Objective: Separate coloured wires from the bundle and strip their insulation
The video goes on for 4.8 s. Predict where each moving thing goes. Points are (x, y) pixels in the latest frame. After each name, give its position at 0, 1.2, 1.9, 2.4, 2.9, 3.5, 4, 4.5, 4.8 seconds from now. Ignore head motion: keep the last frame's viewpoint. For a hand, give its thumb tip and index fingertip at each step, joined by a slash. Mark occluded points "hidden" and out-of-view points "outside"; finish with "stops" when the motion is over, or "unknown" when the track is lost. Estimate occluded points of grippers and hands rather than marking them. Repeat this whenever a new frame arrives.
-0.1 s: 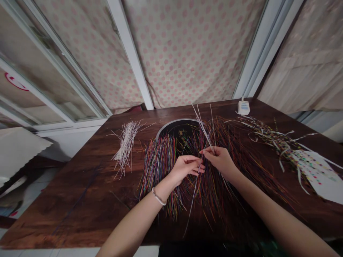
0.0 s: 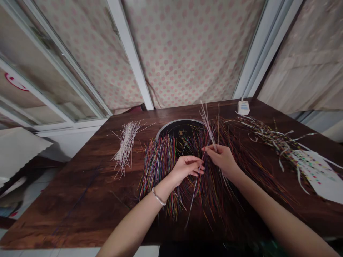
small bunch of white wires: (216, 149) (278, 144) (244, 147) (221, 148) (213, 151) (213, 152) (213, 152) (216, 150) (224, 145)
left hand: (202, 162)/(203, 163) (202, 163)/(199, 161) (209, 169)/(214, 161) (211, 176)/(214, 177) (202, 162)/(204, 166) (203, 162)/(204, 166) (203, 162)/(204, 166) (208, 169)/(209, 173) (210, 173)/(211, 178)
right hand: (206, 149)/(203, 151) (280, 128)/(283, 127) (240, 133)/(236, 135) (214, 146)/(210, 148) (203, 158)/(199, 159) (202, 157)/(200, 160) (203, 157)/(201, 160) (206, 152)/(205, 155) (214, 145)/(212, 147)

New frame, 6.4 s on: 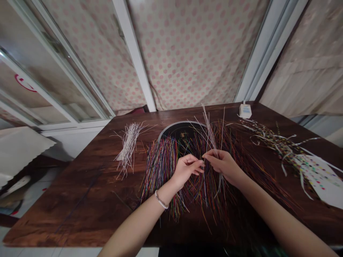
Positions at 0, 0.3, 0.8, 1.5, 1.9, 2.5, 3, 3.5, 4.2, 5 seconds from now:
small bunch of white wires: (217, 153) (216, 151) (209, 154) (190, 158) (172, 152) (124, 149) hidden hidden hidden hidden
single white wire: hidden hidden hidden hidden hidden hidden hidden (189, 146) (191, 132) (210, 148)
left hand: (203, 162)/(200, 165) (203, 161)/(200, 164) (199, 158)/(203, 154) (186, 149)/(191, 153) (169, 137)/(172, 137) (128, 143)/(128, 147) (172, 151)/(171, 152) (186, 154)/(186, 156) (188, 120)/(186, 122) (208, 154)/(207, 157)
right hand: (206, 156)/(206, 158) (213, 150)/(213, 155) (202, 158)/(204, 159) (201, 161)/(198, 167) (204, 164)/(200, 164) (209, 162)/(206, 164) (212, 160)/(212, 162) (213, 160)/(213, 161) (212, 150)/(205, 149) (206, 157)/(205, 160)

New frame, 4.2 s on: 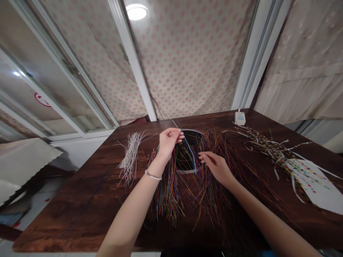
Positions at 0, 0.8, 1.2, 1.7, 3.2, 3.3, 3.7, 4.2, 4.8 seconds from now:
single white wire: (185, 140) (203, 154) (201, 153) (203, 145) (189, 151) (184, 153) (132, 148) hidden hidden
pile of dark red and orange wires: (217, 181) (217, 181) (217, 181) (217, 181) (217, 181) (217, 181) (217, 181) (217, 170) (230, 174)
left hand: (181, 130)/(180, 131) (200, 160)/(201, 163) (199, 166)/(200, 168) (198, 167)/(199, 169) (194, 161)/(197, 167) (188, 155)/(190, 165) (136, 143)/(133, 151) (174, 167)/(176, 158) (174, 171)/(166, 158)
right hand: (204, 156)/(198, 155) (199, 162)/(200, 166) (198, 164)/(196, 163) (199, 163)/(196, 163) (192, 170)/(194, 174) (194, 170)/(192, 172) (195, 179)/(189, 168) (198, 177)/(189, 166) (219, 171)/(208, 159)

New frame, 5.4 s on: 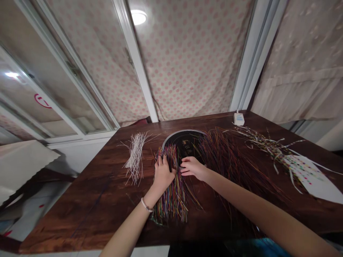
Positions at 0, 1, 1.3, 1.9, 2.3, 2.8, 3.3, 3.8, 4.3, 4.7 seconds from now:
bundle of multicoloured wires: (174, 183) (187, 175) (198, 172) (192, 165) (191, 166) (188, 167) (188, 168) (188, 170) (187, 169) (188, 167)
left hand: (171, 169)/(165, 156) (170, 173)/(178, 163) (177, 172)/(180, 160) (191, 157)/(189, 155) (195, 161)/(195, 154) (192, 158)/(192, 156) (190, 158)/(189, 155) (193, 159)/(193, 156) stops
right hand: (181, 165)/(181, 161) (191, 157)/(192, 160) (199, 152)/(199, 156) (195, 159)/(190, 151) (196, 157)/(194, 145) (195, 155)/(195, 150) (195, 153)/(192, 152) (206, 134)/(205, 132) (192, 154)/(191, 155) (193, 157)/(191, 156)

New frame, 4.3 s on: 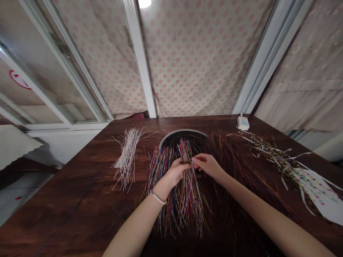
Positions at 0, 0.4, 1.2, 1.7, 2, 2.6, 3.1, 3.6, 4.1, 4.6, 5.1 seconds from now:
a few white wires: hidden hidden hidden hidden (214, 151) (209, 164) (209, 164) (209, 164) (212, 157) (229, 157) (211, 167)
right hand: (194, 159)/(192, 160) (195, 163)/(193, 162) (201, 159)/(200, 155) (196, 162)/(195, 164) (214, 150)/(213, 152) (195, 162)/(196, 166) (197, 162)/(197, 165) (197, 162)/(196, 164) (208, 152)/(209, 156) (222, 145)/(224, 150) (197, 165)/(199, 168)

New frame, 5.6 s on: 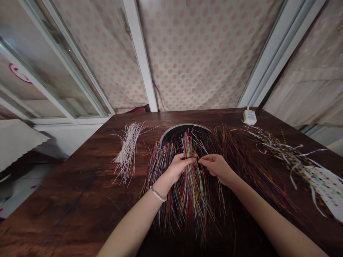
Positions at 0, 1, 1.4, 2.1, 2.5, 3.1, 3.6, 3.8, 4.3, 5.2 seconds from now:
bundle of multicoloured wires: (190, 175) (189, 175) (189, 176) (188, 176) (187, 175) (185, 175) (185, 175) (184, 173) (182, 173) (181, 173)
a few white wires: (213, 163) (211, 162) (211, 162) (233, 151) (240, 151) (275, 151) (285, 152) (257, 154) (262, 154) (266, 151)
left hand: (196, 159)/(197, 156) (196, 160)/(196, 155) (195, 158)/(196, 158) (193, 156)/(193, 159) (192, 156)/(190, 158) (190, 157)/(187, 156) (190, 156)/(188, 156) (189, 153)/(187, 153) (183, 150)/(179, 154) (180, 149)/(179, 152)
right hand: (199, 161)/(200, 163) (199, 160)/(199, 163) (198, 161)/(198, 163) (224, 143)/(222, 144) (230, 141)/(230, 142) (272, 136)/(276, 136) (276, 137)/(280, 136) (245, 141)/(245, 142) (256, 140)/(261, 145) (252, 137)/(251, 138)

